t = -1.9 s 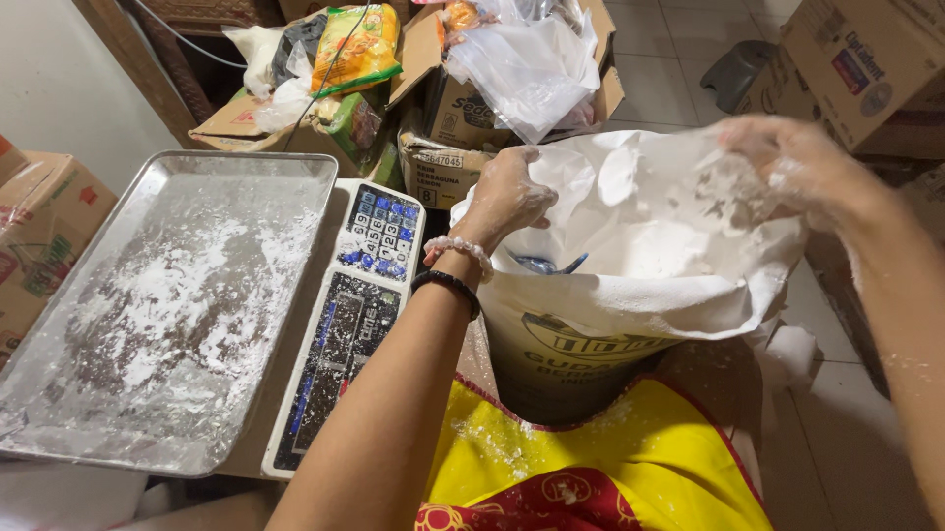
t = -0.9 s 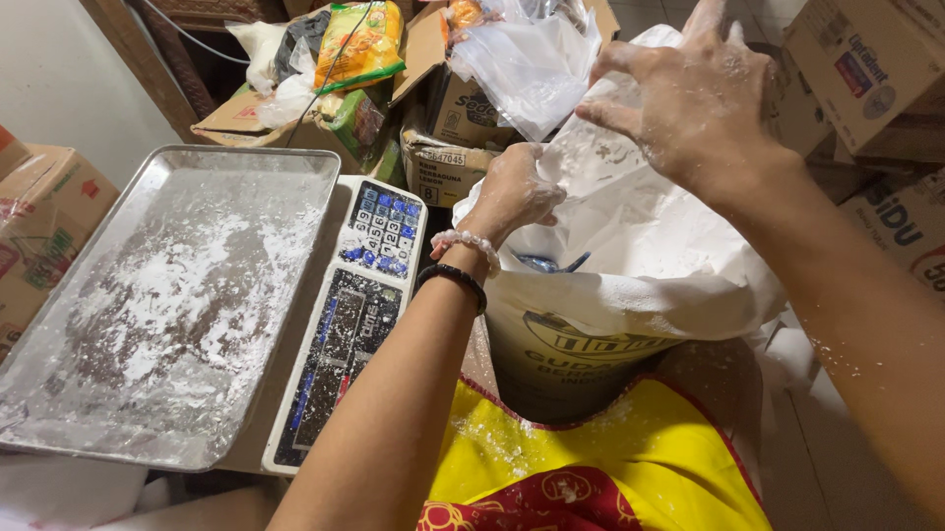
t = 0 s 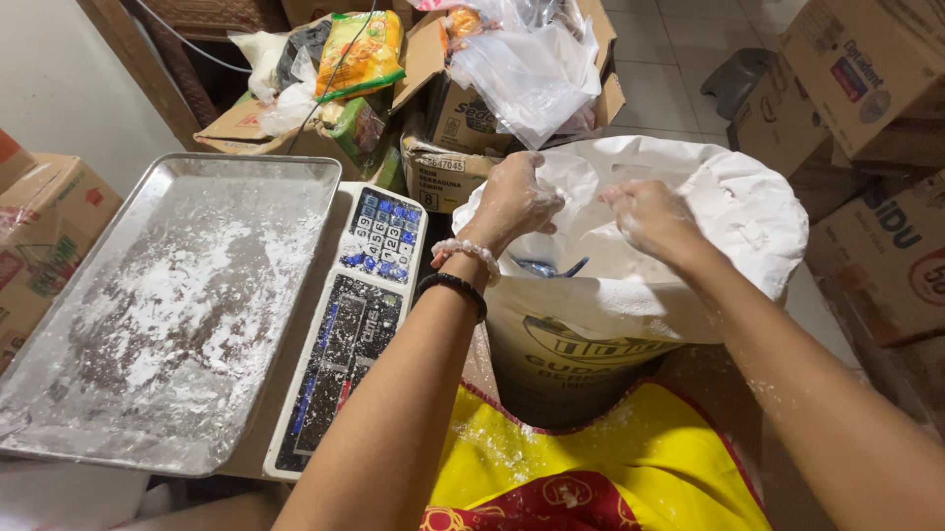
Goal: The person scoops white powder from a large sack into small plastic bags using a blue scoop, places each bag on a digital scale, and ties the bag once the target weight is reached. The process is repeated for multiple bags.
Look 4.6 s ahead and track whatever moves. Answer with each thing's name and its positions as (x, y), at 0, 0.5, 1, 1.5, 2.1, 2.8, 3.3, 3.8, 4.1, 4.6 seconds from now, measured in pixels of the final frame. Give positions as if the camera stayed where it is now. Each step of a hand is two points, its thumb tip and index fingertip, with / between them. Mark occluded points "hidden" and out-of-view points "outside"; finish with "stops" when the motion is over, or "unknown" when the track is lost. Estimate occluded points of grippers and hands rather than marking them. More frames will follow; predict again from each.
small clear plastic bag of white powder: (567, 214) (560, 209) (570, 213) (547, 212) (555, 205) (562, 137) (495, 111) (349, 148) (242, 168) (88, 208)
left hand: (552, 197)/(539, 162) (541, 191)/(524, 189) (546, 174)/(543, 186) (548, 164)/(558, 156) (532, 168)/(548, 143) (531, 68)/(553, 39) (468, 12)/outside (271, 50)/(294, 9) (136, 89)/(163, 48) outside
right hand: (600, 192)/(602, 201) (589, 177)/(586, 184) (602, 137)/(601, 146) (590, 164)/(572, 149) (604, 173)/(575, 140) (636, 64)/(591, 36) (585, 16)/outside (384, 45)/(337, 10) (260, 72)/(200, 44) (68, 96)/outside

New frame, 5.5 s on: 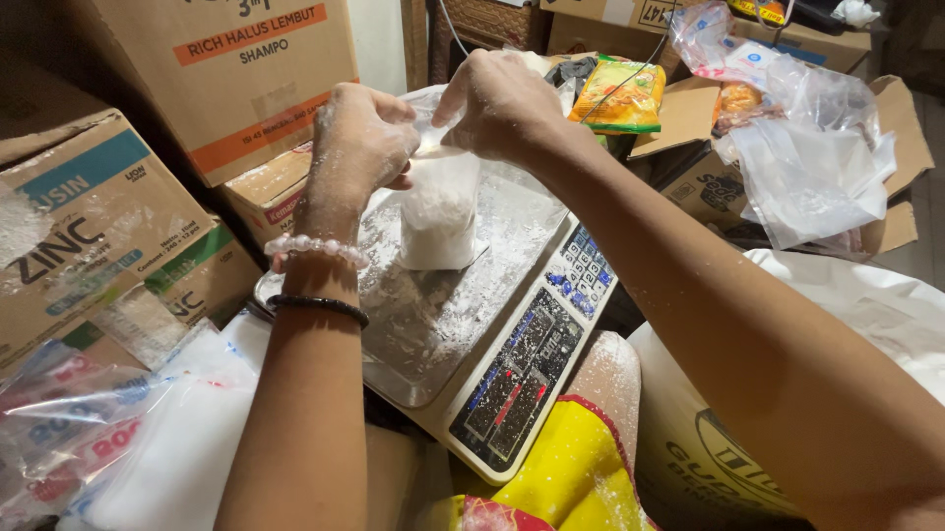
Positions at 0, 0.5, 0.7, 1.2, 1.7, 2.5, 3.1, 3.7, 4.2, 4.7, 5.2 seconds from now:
blue plastic scoop: (812, 398) (812, 398) (812, 398) (812, 398) (812, 398) (812, 398) (781, 387) (773, 355) (796, 366) (839, 364) (849, 364)
large white sack of powder: (746, 398) (746, 398) (746, 398) (746, 398) (746, 398) (746, 398) (915, 439) (912, 442) (914, 437) (923, 441) (934, 447)
left hand: (409, 140)/(416, 116) (414, 101)/(415, 97) (427, 97)/(432, 94) (475, 101)/(486, 95) (562, 133)/(575, 120) (758, 301)/(757, 278) (754, 364)/(770, 341) (762, 342)/(768, 329) (742, 342)/(764, 315) (745, 335)/(771, 293) (750, 326)/(769, 287)
right hand: (449, 146)/(437, 120) (440, 121)/(438, 104) (447, 123)/(443, 102) (477, 129)/(480, 102) (565, 145)/(573, 129) (759, 333)/(782, 329) (815, 399)/(809, 381) (794, 366)/(787, 361) (825, 390)/(826, 379) (878, 398)/(869, 385) (887, 402)/(878, 394)

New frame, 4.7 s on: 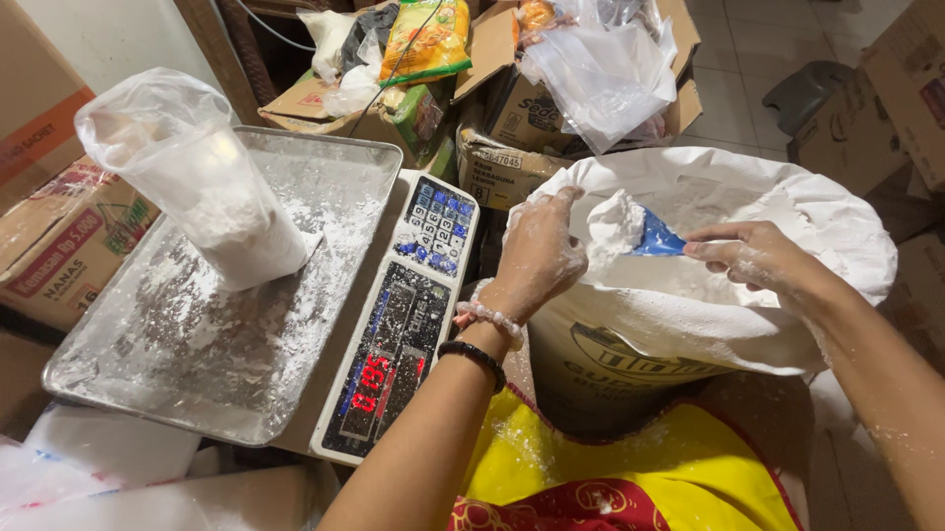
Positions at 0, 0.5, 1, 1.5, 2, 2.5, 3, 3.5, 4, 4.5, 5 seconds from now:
small clear plastic bag of white powder: (199, 183) (199, 183) (199, 183) (199, 183) (199, 183) (188, 200) (200, 203) (200, 206) (197, 204) (189, 215) (191, 209)
blue plastic scoop: (650, 236) (652, 235) (646, 201) (515, 170) (370, 154) (197, 85) (162, 93) (158, 106) (134, 121) (73, 105) (57, 77)
large white sack of powder: (687, 292) (693, 296) (580, 319) stops
left hand: (565, 240)/(575, 191) (563, 230)/(571, 186) (507, 200)/(522, 153) (374, 202)/(382, 145) (226, 246)/(263, 214) (36, 148)/(65, 135) (88, 151)/(77, 127) (62, 130)/(66, 109) (70, 157)/(65, 113) (59, 151)/(57, 110) (40, 135)/(33, 107)
right hand: (689, 253)/(685, 244) (692, 256)/(689, 250) (697, 219)/(694, 210) (573, 181)/(566, 171) (440, 159)/(432, 146) (283, 76)/(285, 61) (228, 76)/(237, 59) (219, 78)/(253, 67) (220, 72)/(247, 61) (189, 43)/(221, 33) (199, 43)/(226, 39)

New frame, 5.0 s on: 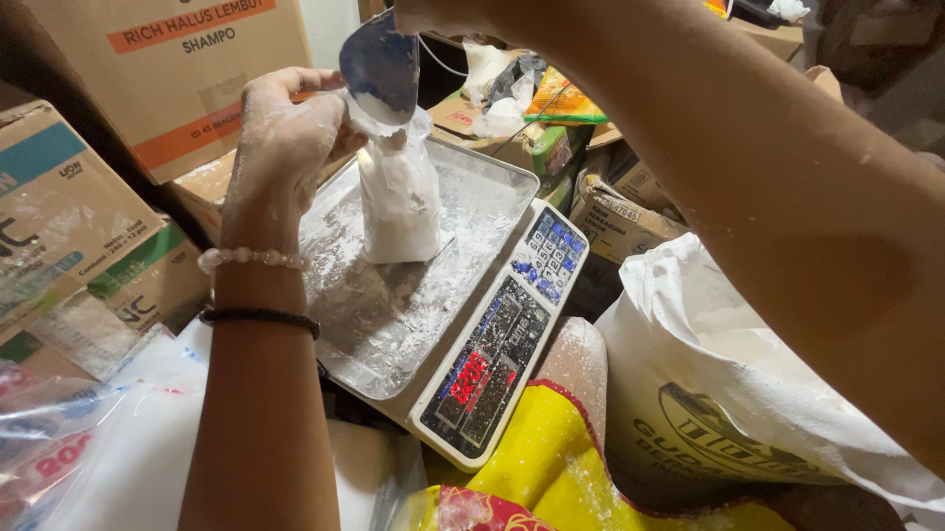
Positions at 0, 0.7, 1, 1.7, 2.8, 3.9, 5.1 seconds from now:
small clear plastic bag of white powder: (399, 184) (402, 175) (398, 177) (396, 171) (404, 157) stops
blue plastic scoop: (381, 66) (423, 32) (437, 45) (469, 12) (549, 88) (777, 295) (743, 335)
large white sack of powder: (741, 372) (741, 372) (741, 372) (741, 372) (741, 372) (741, 372) (832, 374)
left hand: (344, 104)/(341, 82) (360, 112)/(330, 110) (372, 120)/(340, 109) (343, 112)/(333, 101) (489, 102)/(483, 81) (709, 272)/(701, 258) (691, 315)/(699, 273)
right hand: (476, 62)/(491, 62) (473, 71)/(500, 92) (442, 110)/(443, 128) (419, 97)/(439, 92) (593, 125)/(579, 170) (833, 317)/(841, 342) (791, 349)/(794, 366)

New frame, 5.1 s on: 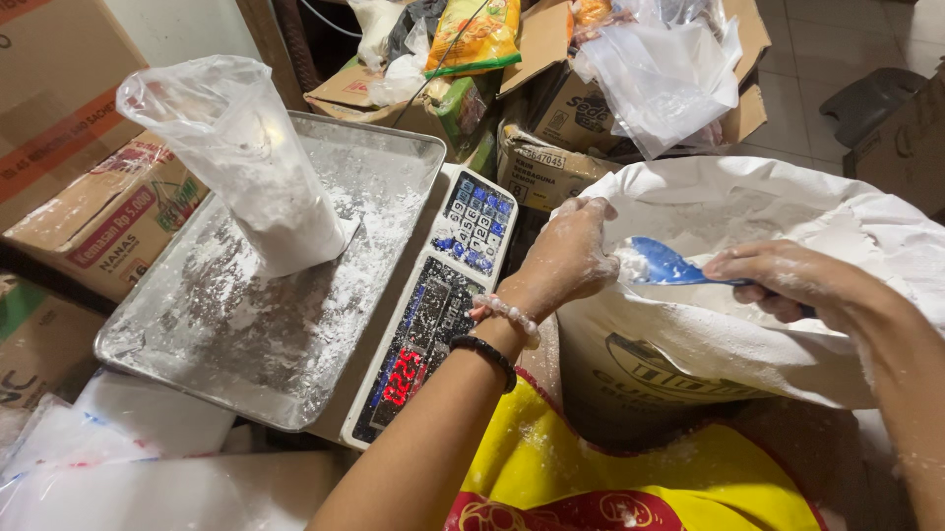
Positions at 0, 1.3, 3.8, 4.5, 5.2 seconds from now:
small clear plastic bag of white powder: (248, 168) (248, 168) (159, 195) outside hidden
blue plastic scoop: (664, 264) (537, 143) hidden outside outside
left hand: (605, 258)/(607, 212) (341, 160)/(364, 127) (99, 118)/(95, 76) (169, 108)/(173, 97) (272, 174)/(286, 154)
right hand: (709, 269)/(716, 284) (623, 138)/(630, 175) unknown

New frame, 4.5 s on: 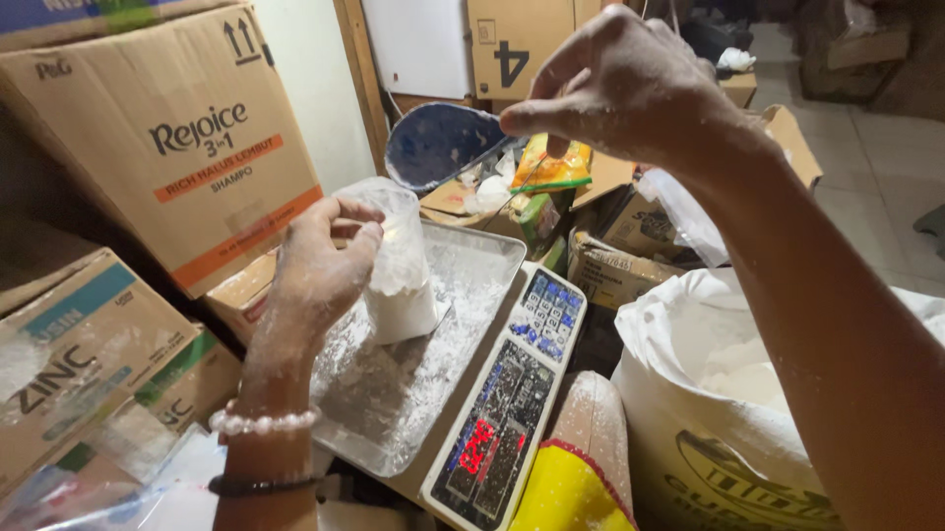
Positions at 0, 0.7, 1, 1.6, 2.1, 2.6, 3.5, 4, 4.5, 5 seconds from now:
small clear plastic bag of white powder: (393, 265) (416, 244) stops
blue plastic scoop: (443, 145) (517, 164) (540, 185) (654, 264) (737, 325) (696, 344) (740, 347) (748, 344) (712, 308) (544, 213)
left hand: (373, 230)/(372, 222) (413, 274)/(423, 260) (430, 273)/(437, 264) (531, 302)/(547, 294) (618, 332)/(628, 327) (637, 357)/(652, 350) (643, 367)/(656, 360) (652, 371)/(663, 364) (587, 337)/(603, 325) (458, 242)/(453, 264)
right hand: (512, 126)/(536, 121) (586, 153)/(609, 164) (602, 177)/(634, 184) (718, 257)/(747, 264) (794, 318)/(803, 307) (716, 346)/(735, 338) (779, 360)/(794, 372) (808, 364)/(822, 378) (802, 324)/(816, 358) (641, 197)/(647, 225)

